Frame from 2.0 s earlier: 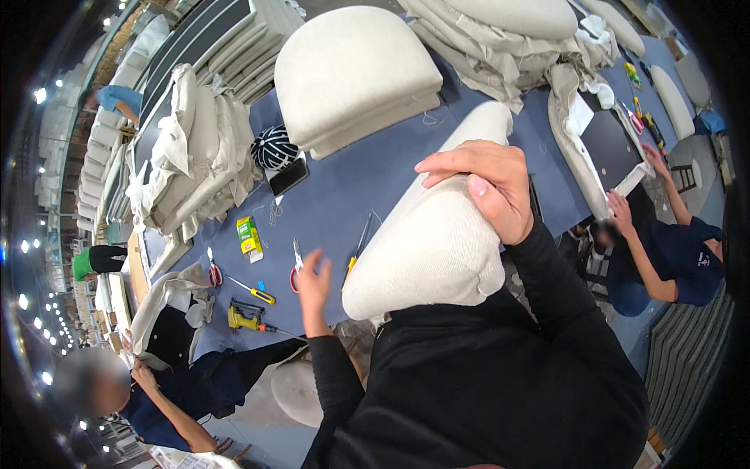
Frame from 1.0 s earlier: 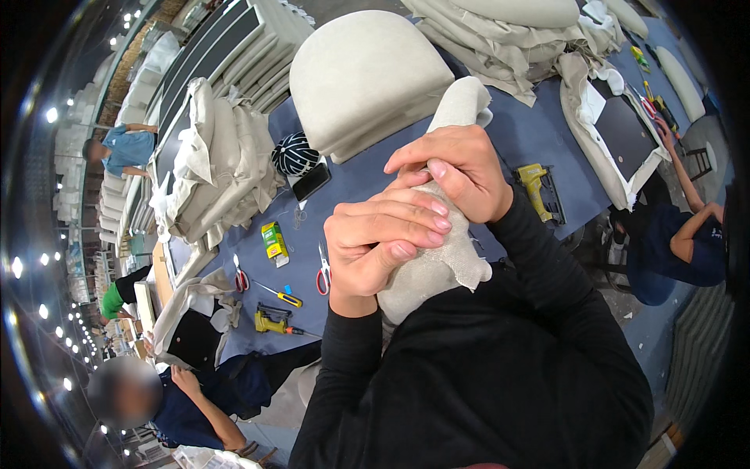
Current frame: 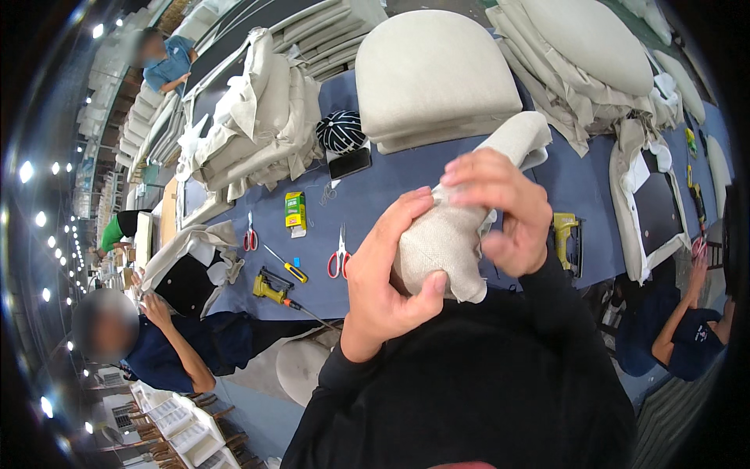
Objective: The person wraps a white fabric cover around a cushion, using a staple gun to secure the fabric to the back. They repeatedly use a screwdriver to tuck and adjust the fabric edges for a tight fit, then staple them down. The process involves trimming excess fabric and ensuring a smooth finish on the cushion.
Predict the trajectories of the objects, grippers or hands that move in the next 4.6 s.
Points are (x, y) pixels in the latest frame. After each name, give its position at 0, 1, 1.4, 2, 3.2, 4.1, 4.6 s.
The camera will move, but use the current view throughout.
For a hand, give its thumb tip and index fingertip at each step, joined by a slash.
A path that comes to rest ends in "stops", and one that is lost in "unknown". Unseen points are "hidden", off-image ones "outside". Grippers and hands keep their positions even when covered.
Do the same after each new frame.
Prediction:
white fabric-covered seat cushion: (451, 223) (502, 208) (507, 213) (456, 208) (512, 247) (532, 256) (534, 246)
small beige square piece: hidden hidden hidden hidden (563, 242) (595, 299) (590, 290)
left hand: (442, 270)/(420, 198) (506, 222)/(493, 152) (499, 230)/(488, 166) (387, 236)/(378, 170) (486, 312)/(485, 236) (538, 294)/(559, 236) (534, 294)/(551, 230)
right hand: (468, 245)/(455, 188) (501, 223)/(502, 182) (507, 221)/(502, 198) (456, 264)/(447, 237) (563, 241)/(556, 243) (571, 279)/(576, 290) (562, 276)/(573, 288)

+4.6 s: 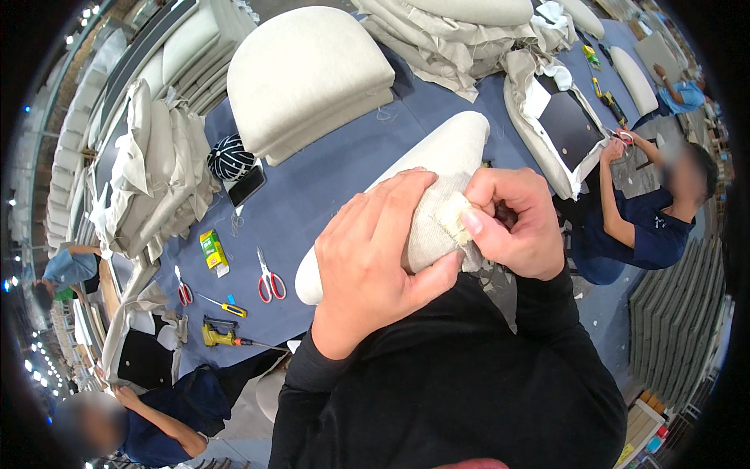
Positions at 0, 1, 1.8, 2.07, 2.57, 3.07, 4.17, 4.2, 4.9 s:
white fabric-covered seat cushion: (416, 199) (347, 171) (347, 172) (349, 173) (349, 157) (344, 148) (314, 242) (315, 242) (366, 179)
yellow pneumatic staple gun: (470, 196) (470, 196) (483, 171) (477, 169) (401, 266) (389, 225) (471, 172) stops
small beige square piece: (456, 217) (422, 227) (408, 204) (408, 204) hidden hidden hidden hidden hidden
left hand: (439, 249)/(427, 176) (298, 188)/(275, 140) (326, 158)/(293, 115) (339, 143)/(307, 107) (335, 144)/(308, 100) (328, 147)/(302, 103) (214, 347)/(216, 319) (217, 353)/(218, 322) (311, 245)/(301, 236)
right hand: (459, 219)/(479, 226) (412, 228)/(416, 235) (485, 183)/(491, 169) (462, 174)/(462, 159) (414, 201)/(413, 153) (411, 192)/(401, 145) (432, 207)/(435, 159) (416, 207)/(414, 155) (441, 140)/(470, 93)

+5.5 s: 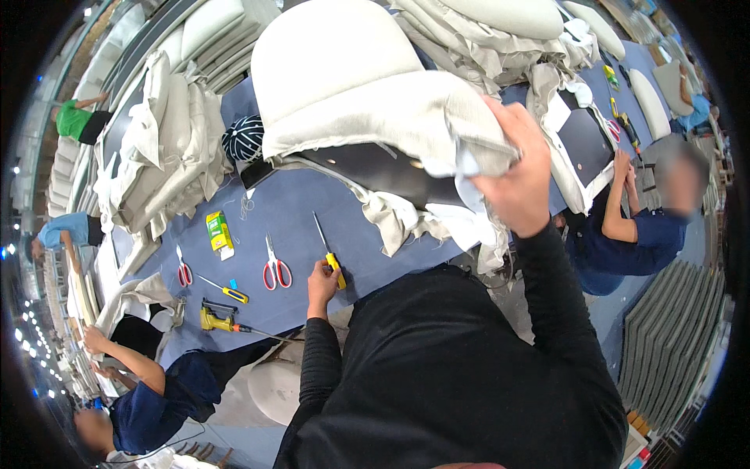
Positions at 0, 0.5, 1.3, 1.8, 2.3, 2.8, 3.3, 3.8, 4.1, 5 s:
white fabric-covered seat cushion: (393, 152) (353, 169) (335, 198) (367, 173) (378, 167) (424, 140) (427, 134) (417, 137) (407, 146) (396, 154)
long yellow-handled screwdriver: (330, 259) (375, 247) (327, 267) (305, 276) (306, 280) (594, 228) (594, 154) hidden (517, 180) (415, 197)
left hand: (340, 269)/(327, 264) (412, 264)/(403, 249) (359, 260)/(344, 243) (329, 269)/(317, 266) (316, 253)/(306, 228) (367, 219)/(353, 191) (374, 186)/(373, 157) (361, 213)/(361, 171) (346, 211)/(337, 181) (365, 217)/(367, 192)
right hand: (465, 158)/(476, 96) (350, 170)/(316, 130) (288, 219)/(255, 170) (437, 176)/(417, 79) (404, 145)/(395, 81) (462, 79)/(452, 43) (464, 78)/(457, 37) (471, 88)/(455, 46) (458, 100)/(440, 52) (455, 98)/(422, 57)

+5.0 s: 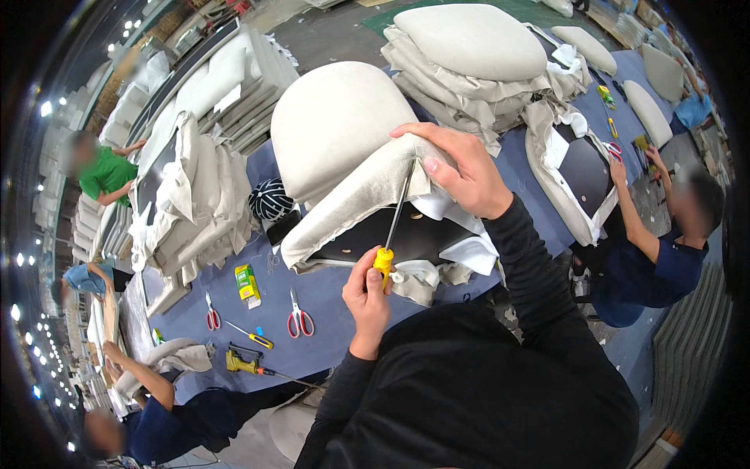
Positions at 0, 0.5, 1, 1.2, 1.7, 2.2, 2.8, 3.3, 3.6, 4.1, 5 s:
white fabric-covered seat cushion: (387, 217) (362, 229) (358, 234) (357, 241) (374, 225) (353, 245) (465, 283) (454, 291) (429, 287) (409, 281) (380, 261)
long yellow-handled screwdriver: (386, 252) (386, 255) (381, 269) (382, 280) (302, 301) (332, 267) stops
left hand: (373, 268)/(375, 247) (381, 278)/(377, 265) (354, 275)/(389, 272) (366, 276)/(387, 304) (309, 302)/(309, 304) (342, 266)/(313, 246) (481, 303)/(485, 250) (468, 313)/(479, 297) (424, 280)/(434, 280) (415, 300)/(431, 284) (398, 278)/(363, 249)
right hand: (430, 166)/(403, 133) (419, 169)/(392, 139) (399, 179)/(371, 148) (400, 195)/(370, 162) (445, 175)/(432, 132) (400, 205)/(378, 174) (510, 185)/(469, 180) (486, 193)/(446, 195) (473, 200)/(436, 199) (457, 195)/(421, 197) (419, 211)/(405, 196)

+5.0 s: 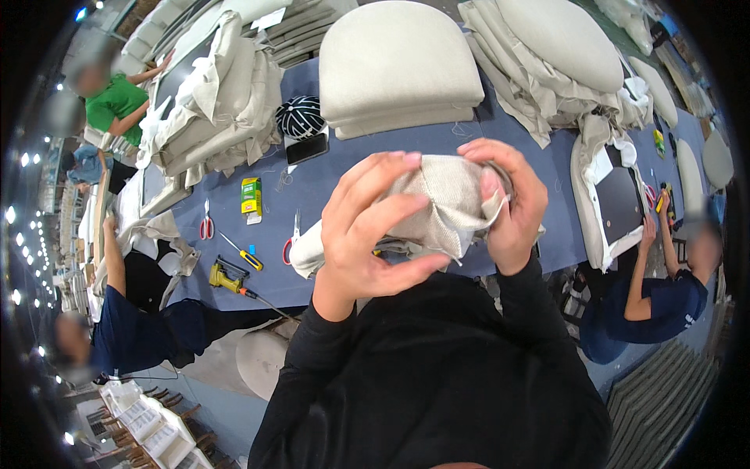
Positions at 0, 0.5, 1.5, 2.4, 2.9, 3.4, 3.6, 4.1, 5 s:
white fabric-covered seat cushion: (428, 211) (426, 224) (417, 197) (394, 244) (403, 260) (345, 261) (334, 263) (334, 246) (379, 262)
left hand: (442, 236)/(419, 192) (408, 241)/(391, 234) (329, 181)/(311, 135) (408, 257)/(372, 196) (439, 288)/(410, 218) (300, 289)/(353, 244) (292, 292)/(347, 255) (295, 256)/(338, 242) (404, 298)/(348, 233)
right hand: (485, 171)/(471, 150) (444, 229)/(430, 168) (541, 159)/(526, 136) (536, 199)/(530, 192) (520, 201)/(526, 192) (390, 307)/(396, 310) (347, 287)/(348, 270) (349, 265)/(336, 218) (471, 331)/(441, 318)

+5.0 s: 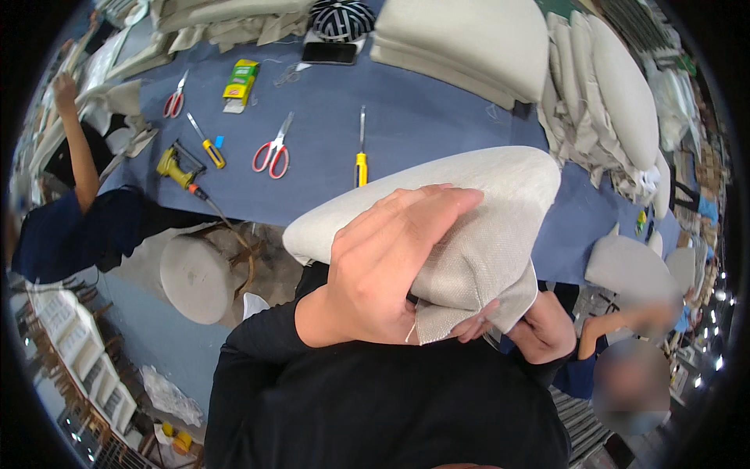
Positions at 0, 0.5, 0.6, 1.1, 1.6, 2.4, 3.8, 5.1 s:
white fabric-covered seat cushion: (445, 229) (479, 236) (482, 238) (470, 242) (451, 235) (486, 186) (541, 155) (499, 170)
yellow pneumatic staple gun: (515, 233) (515, 233) (515, 233) (515, 233) (515, 233) (515, 233) (546, 247) (519, 223)
small beige square piece: hidden (552, 331) (553, 329) (525, 311) (523, 294) (555, 271) hidden hidden
left hand: (478, 288)/(474, 194) (505, 308)/(522, 280) (501, 309)/(514, 275) (501, 312)/(520, 240) (494, 288)/(518, 233) (485, 197)/(452, 74) (509, 140)/(522, 85) (483, 149)/(478, 82)
right hand: (496, 329)/(478, 309) (543, 342)/(555, 328) (552, 334)/(565, 318) (527, 300)/(533, 316) (522, 278)/(532, 302) (572, 260)/(552, 271) (530, 263)/(527, 222) (510, 236)/(517, 226)

